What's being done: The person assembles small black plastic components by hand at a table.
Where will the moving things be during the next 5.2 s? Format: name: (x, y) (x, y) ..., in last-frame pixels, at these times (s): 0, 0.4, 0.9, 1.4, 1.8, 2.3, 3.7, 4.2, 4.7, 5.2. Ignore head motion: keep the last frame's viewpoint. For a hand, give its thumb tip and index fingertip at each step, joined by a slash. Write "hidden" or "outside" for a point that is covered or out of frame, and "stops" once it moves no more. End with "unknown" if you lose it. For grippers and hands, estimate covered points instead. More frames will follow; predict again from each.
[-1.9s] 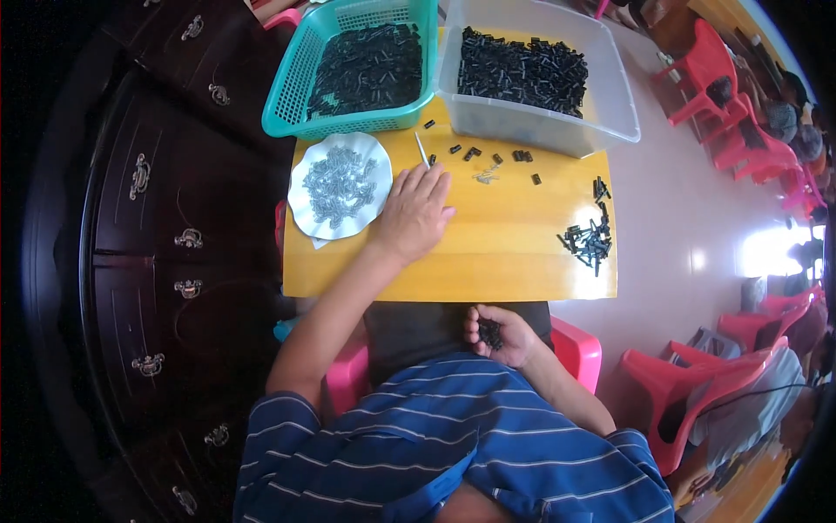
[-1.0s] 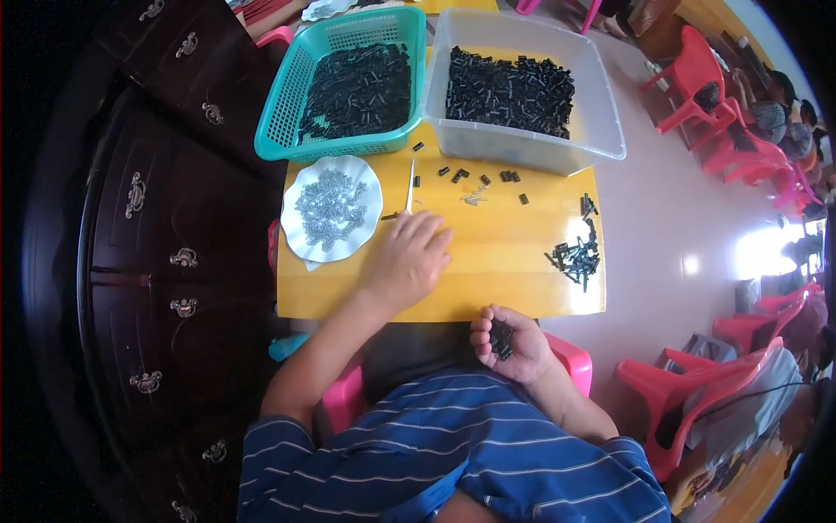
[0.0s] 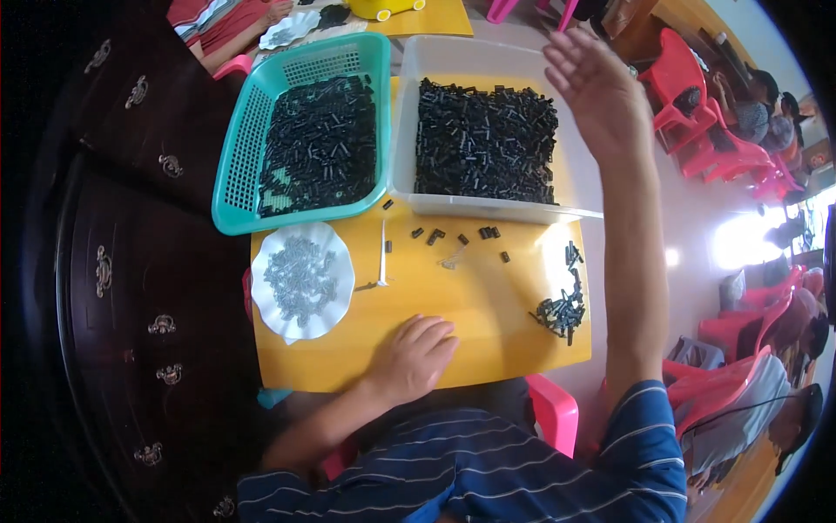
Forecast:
handful of black plastic pieces: hidden hidden hidden hidden hidden hidden hidden (542, 163) (457, 257) (473, 297)
left hand: (448, 358)/(456, 341) (435, 298)/(452, 283) (488, 188)/(494, 182) (508, 177)/(501, 177) (520, 175)/(506, 175) (535, 176)/(527, 176) (560, 218)/(542, 221) (568, 144)/(555, 166) (477, 214)/(476, 255) (472, 297)/(471, 293)
right hand: (600, 41)/(566, 30) (716, 165)/(700, 89) unknown

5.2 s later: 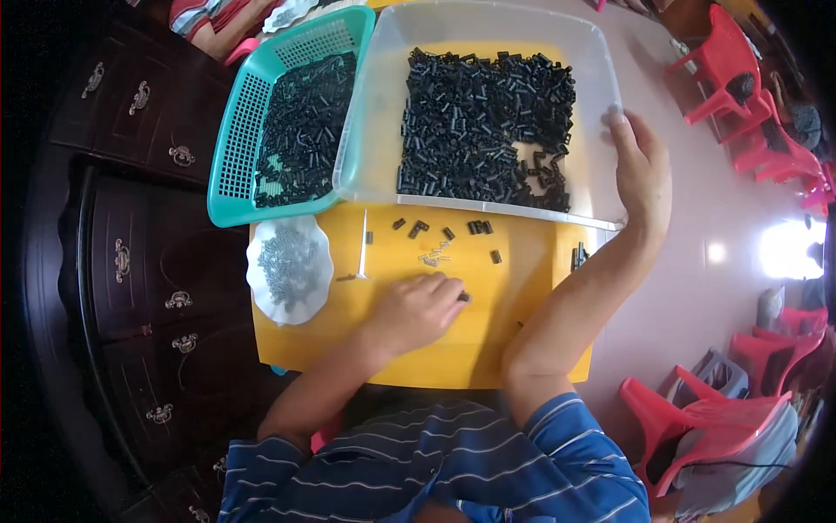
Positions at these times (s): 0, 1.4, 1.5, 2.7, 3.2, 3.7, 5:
handful of black plastic pieces: (457, 297) (437, 299) stops
left hand: (457, 297)/(454, 293) (383, 282)/(396, 281) (382, 287)/(393, 287) (395, 308)/(381, 307) (369, 254)/(368, 255) (511, 149)/(502, 149) (556, 219)/(533, 213)
right hand: (616, 114)/(611, 114) (690, 122)/(693, 101) (714, 128)/(718, 101) unknown

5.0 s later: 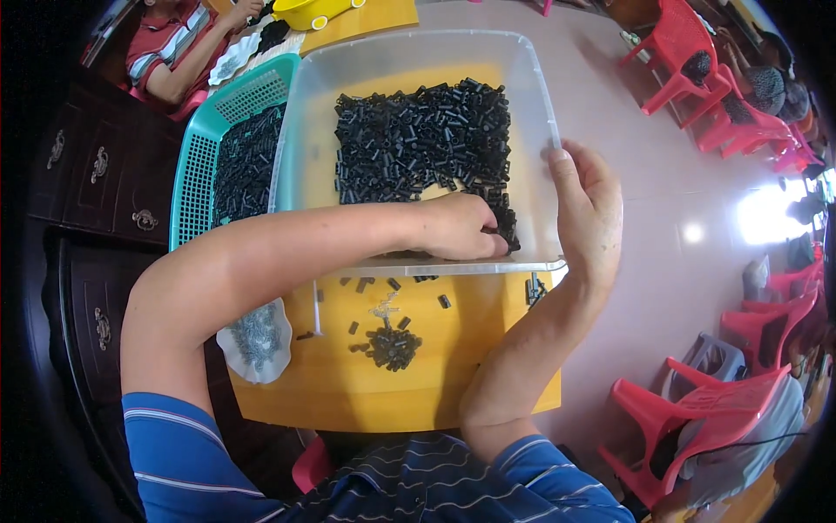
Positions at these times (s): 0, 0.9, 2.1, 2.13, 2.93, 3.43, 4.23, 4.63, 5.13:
handful of black plastic pieces: hidden (349, 188) hidden hidden (444, 325) stops
left hand: (504, 251)/(482, 246) (363, 117)/(355, 190) (470, 329)/(469, 320) (470, 330)/(469, 319) (423, 190)/(419, 189) (453, 201)/(424, 200) (511, 237)/(498, 232) (469, 156)/(435, 181) (276, 190)/(284, 233)
right hand: (557, 150)/(554, 146) (558, 152)/(556, 144) (558, 149)/(552, 144) (558, 149)/(552, 145) (557, 149)/(553, 145) (557, 141)/(554, 136) (569, 139)/(565, 134) (558, 145)/(559, 140) (632, 152)/(643, 130)

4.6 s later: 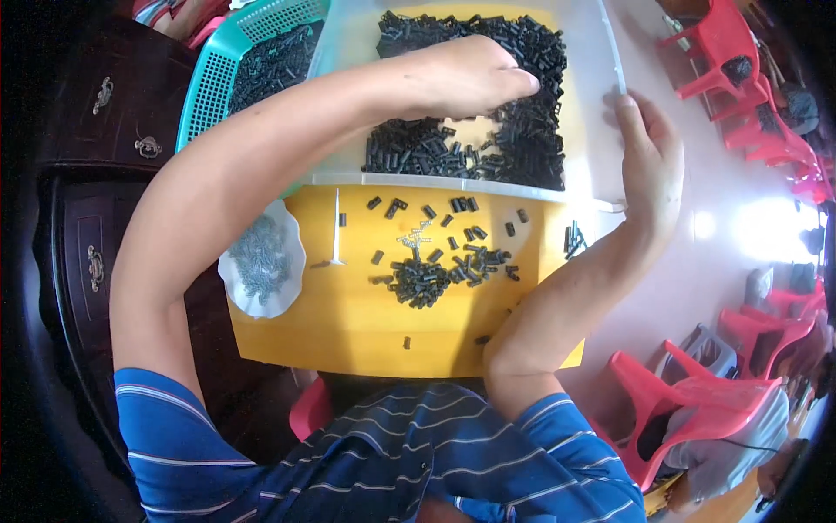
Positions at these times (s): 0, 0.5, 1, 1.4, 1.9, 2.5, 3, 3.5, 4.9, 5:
handful of black plastic pieces: hidden (301, 146) (348, 309) (357, 310) (368, 311) (380, 312) stops
small black plastic piece: (482, 340) (482, 340) (482, 340) (482, 340) (482, 340) (424, 354) hidden hidden hidden hidden
left hand: (535, 85)/(493, 105) (333, 68)/(331, 122) (355, 302)/(348, 300) (412, 304)/(400, 300) (418, 311)/(398, 285) (380, 342)/(360, 307) (388, 384)/(386, 375) (423, 368)/(415, 343) (451, 399)/(454, 392) (451, 400)/(455, 391)
right hand: (623, 96)/(618, 93) (708, 116)/(716, 102) (527, 268)/(540, 244) (462, 306)/(458, 300) (464, 325)/(468, 317) (433, 369)/(441, 365) (455, 373)/(461, 369) (447, 388)/(450, 385) (464, 354)/(437, 370) (464, 351)/(438, 367)

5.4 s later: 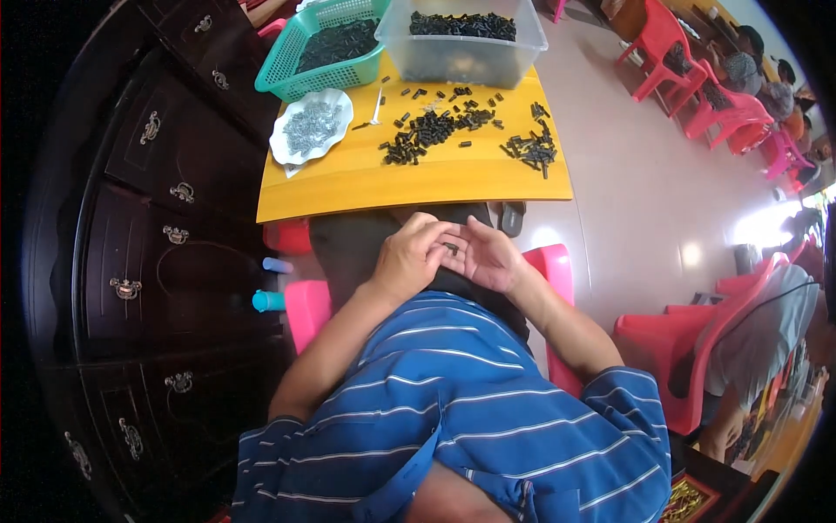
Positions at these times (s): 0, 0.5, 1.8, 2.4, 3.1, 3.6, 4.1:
small black plastic piece: (451, 248) (452, 251) (450, 238) (458, 228) (455, 229) hidden hidden
left hand: (441, 249)/(450, 228) (444, 248)/(449, 238) (384, 126)/(383, 117) (418, 109)/(418, 106) (413, 161)/(412, 161) (429, 252)/(426, 248) (433, 247)/(433, 241)
right hand: (470, 214)/(440, 225) (468, 220)/(439, 227) (454, 234)/(453, 233) (456, 227)/(447, 227) (453, 226)/(446, 228) (442, 244)/(440, 251) (445, 242)/(440, 250)

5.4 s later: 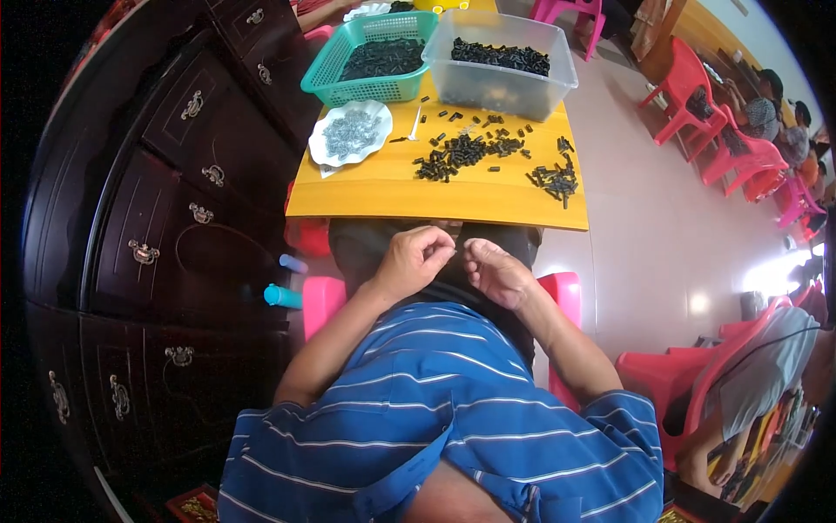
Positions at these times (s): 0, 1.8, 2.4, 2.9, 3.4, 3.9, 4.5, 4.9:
left hand: (449, 250)/(447, 249) (452, 249)/(450, 246) (456, 255)/(454, 252) (456, 257)/(450, 248) (473, 280)/(480, 275) (455, 250)/(456, 241) (453, 253)/(455, 244) (451, 249)/(451, 235)

